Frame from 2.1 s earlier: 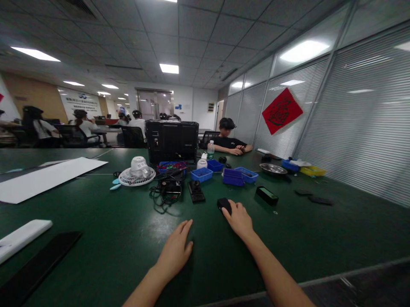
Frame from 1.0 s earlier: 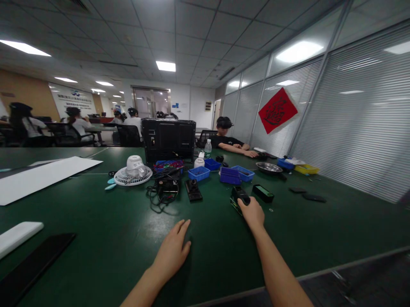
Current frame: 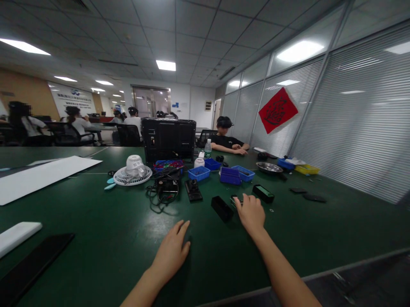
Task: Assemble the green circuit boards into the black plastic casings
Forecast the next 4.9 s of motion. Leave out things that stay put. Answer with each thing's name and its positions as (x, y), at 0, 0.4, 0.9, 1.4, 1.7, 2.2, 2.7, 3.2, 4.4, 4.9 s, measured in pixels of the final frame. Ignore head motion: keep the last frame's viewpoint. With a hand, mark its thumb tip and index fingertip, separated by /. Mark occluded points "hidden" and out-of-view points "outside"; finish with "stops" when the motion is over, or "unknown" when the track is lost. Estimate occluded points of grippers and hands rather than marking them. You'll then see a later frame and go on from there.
black plastic casing: (222, 208) (222, 208) (222, 208) (222, 208) (222, 208) (222, 208) (222, 208) (209, 203) (201, 203) (207, 210)
green circuit board: (235, 202) (232, 204) (230, 206) (229, 200) (213, 198) (211, 198) (211, 199) (212, 200) (203, 202) (208, 208)
left hand: (187, 242)/(189, 222) (187, 243)/(189, 223) (187, 244)/(190, 225) (186, 245)/(190, 225) (186, 244)/(189, 225) (185, 244)/(189, 224) (187, 245)/(190, 225) (201, 226)/(203, 211) (202, 212)/(205, 209) (194, 213)/(195, 208)
right hand: (236, 200)/(243, 197) (237, 214)/(238, 204) (228, 208)/(234, 213) (230, 200)/(234, 195) (215, 199)/(219, 193) (212, 202)/(216, 194) (213, 202)/(217, 194) (212, 206)/(217, 194) (201, 211)/(205, 198) (212, 202)/(213, 201)

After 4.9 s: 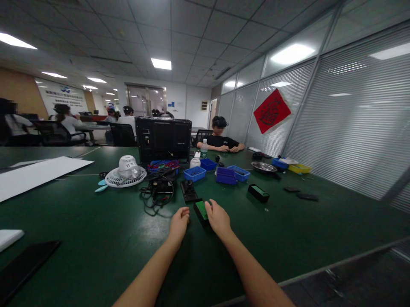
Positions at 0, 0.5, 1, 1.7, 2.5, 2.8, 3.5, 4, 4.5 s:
black plastic casing: (201, 215) (185, 212) (185, 214) (148, 222) (154, 224) (180, 219) (214, 205) (216, 204) (228, 201)
green circuit board: (202, 211) (185, 211) (186, 213) (147, 222) (154, 222) (181, 216) hidden hidden hidden
left hand: (188, 215)/(190, 209) (191, 218)/(180, 204) (188, 223)/(184, 218) (148, 230)/(142, 221) (162, 232)/(150, 227) (184, 246)/(182, 225) (183, 246)/(185, 235) stops
right hand: (207, 203)/(208, 202) (194, 214)/(189, 213) (195, 218)/(189, 213) (193, 222)/(189, 221) (192, 223)/(188, 223) (188, 221)/(188, 209) (217, 206)/(222, 210) (218, 208)/(218, 198) (226, 202)/(235, 205)

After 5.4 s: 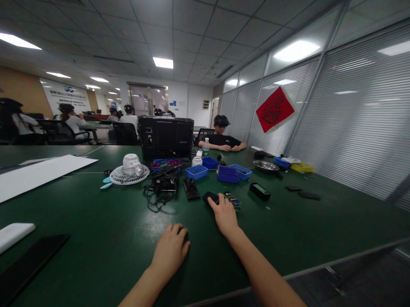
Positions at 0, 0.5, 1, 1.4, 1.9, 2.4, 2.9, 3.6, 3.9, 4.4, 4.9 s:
black plastic casing: (211, 200) (210, 206) (210, 206) (210, 206) (210, 206) (210, 206) (209, 205) (207, 203) (207, 202) (207, 206) (195, 208)
green circuit board: (233, 201) (228, 195) (226, 198) (221, 200) (223, 201) (215, 194) (212, 198) (210, 198) (209, 200) (208, 204) (195, 206)
left hand: (187, 241)/(189, 232) (186, 241)/(189, 232) (187, 241)/(189, 232) (188, 240)/(189, 232) (212, 222)/(212, 207) (212, 219)/(214, 215) (210, 218)/(211, 210) (210, 216)/(209, 213) (209, 215)/(209, 215) (199, 210)/(201, 204) (201, 215)/(196, 201)
right hand: (218, 207)/(209, 198) (224, 199)/(222, 196) (228, 200)/(230, 199) (224, 202)/(229, 200) (222, 204)/(226, 199) (216, 197)/(215, 193) (211, 203)/(216, 194) (210, 204)/(214, 194) (209, 203)/(213, 198) (207, 209)/(211, 200) (209, 202)/(201, 206)

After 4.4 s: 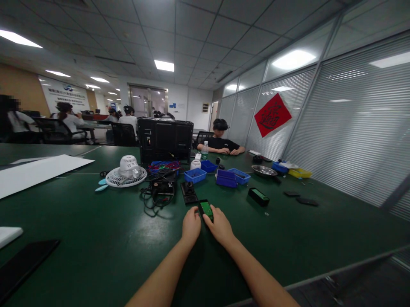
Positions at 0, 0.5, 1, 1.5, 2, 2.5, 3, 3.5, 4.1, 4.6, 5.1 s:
black plastic casing: (205, 211) (193, 213) (158, 218) (155, 214) (152, 216) (167, 217) (181, 214) (192, 211) (217, 206) (222, 206) (224, 205)
green circuit board: (206, 209) (194, 212) (157, 217) (154, 213) (151, 215) (166, 217) (181, 213) (194, 211) (222, 205) hidden hidden
left hand: (197, 216)/(199, 209) (199, 221)/(195, 206) (161, 229)/(158, 214) (160, 220)/(149, 202) (158, 225)/(146, 224) (171, 228)/(161, 225) (177, 229)/(175, 211) (178, 231)/(183, 217) (181, 230)/(185, 222) stops
right hand: (205, 215)/(210, 205) (208, 208)/(199, 212) (205, 209)/(200, 218) (203, 212)/(200, 220) (203, 216)/(200, 222) (203, 220)/(199, 224) (192, 219)/(196, 211) (195, 218)/(202, 213) (217, 208)/(225, 217) (228, 205)/(234, 215) (225, 207)/(229, 203)

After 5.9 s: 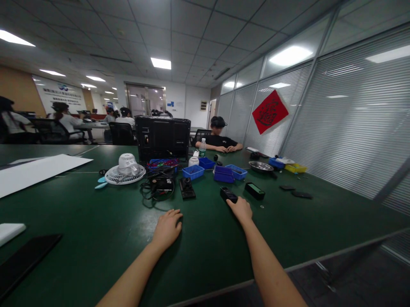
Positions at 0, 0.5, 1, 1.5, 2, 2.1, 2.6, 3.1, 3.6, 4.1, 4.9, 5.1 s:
black plastic casing: (229, 196) (226, 189) (209, 198) (210, 199) (210, 199) (210, 199) (210, 199) (209, 205) stops
green circuit board: hidden (227, 198) (227, 198) (227, 198) (226, 196) (225, 196) (223, 197) (222, 199) (223, 194) (212, 195) stops
left hand: (180, 223)/(183, 216) (180, 223)/(183, 216) (180, 223)/(183, 216) (179, 223)/(183, 216) (182, 222)/(185, 215) (188, 220)/(190, 213) (212, 210)/(212, 203) (210, 215)/(212, 212) (211, 216)/(214, 213) (212, 216)/(206, 195) (212, 215)/(203, 197) (211, 216)/(203, 197)
right hand: (228, 199)/(236, 201) (227, 195)/(231, 186) (214, 208)/(206, 204) (245, 194)/(240, 195) (224, 201)/(230, 199) (224, 202)/(229, 197) (220, 205)/(225, 195) (222, 200)/(226, 205) (223, 197)/(226, 196) (213, 202)/(215, 197) (211, 205)/(213, 202) (210, 206)/(213, 203)

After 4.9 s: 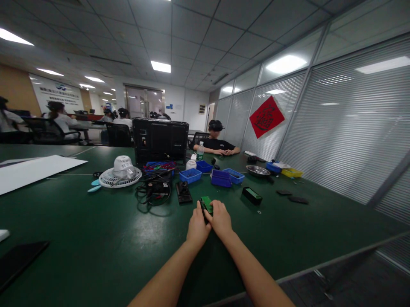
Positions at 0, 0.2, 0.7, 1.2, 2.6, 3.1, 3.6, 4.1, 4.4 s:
black plastic casing: (204, 211) (204, 210) (205, 210) (199, 210) (129, 218) (152, 220) (188, 216) (198, 213) (198, 214)
green circuit board: (207, 205) (207, 205) (206, 207) (199, 208) (127, 217) (152, 219) (189, 214) (199, 212) (198, 212)
left hand: (208, 221)/(199, 202) (208, 222)/(199, 202) (207, 220)/(199, 203) (202, 216)/(194, 205) (134, 221)/(112, 209) (156, 228)/(148, 219) (192, 226)/(184, 217) (197, 233)/(195, 215) (194, 229)/(195, 223)
right hand: (207, 210)/(210, 208) (206, 211)/(209, 208) (207, 210)/(209, 208) (207, 206)/(201, 211) (201, 219)/(198, 218) (200, 219)/(197, 218) (201, 214)/(198, 218) (197, 218)/(201, 202) (194, 222)/(203, 213)

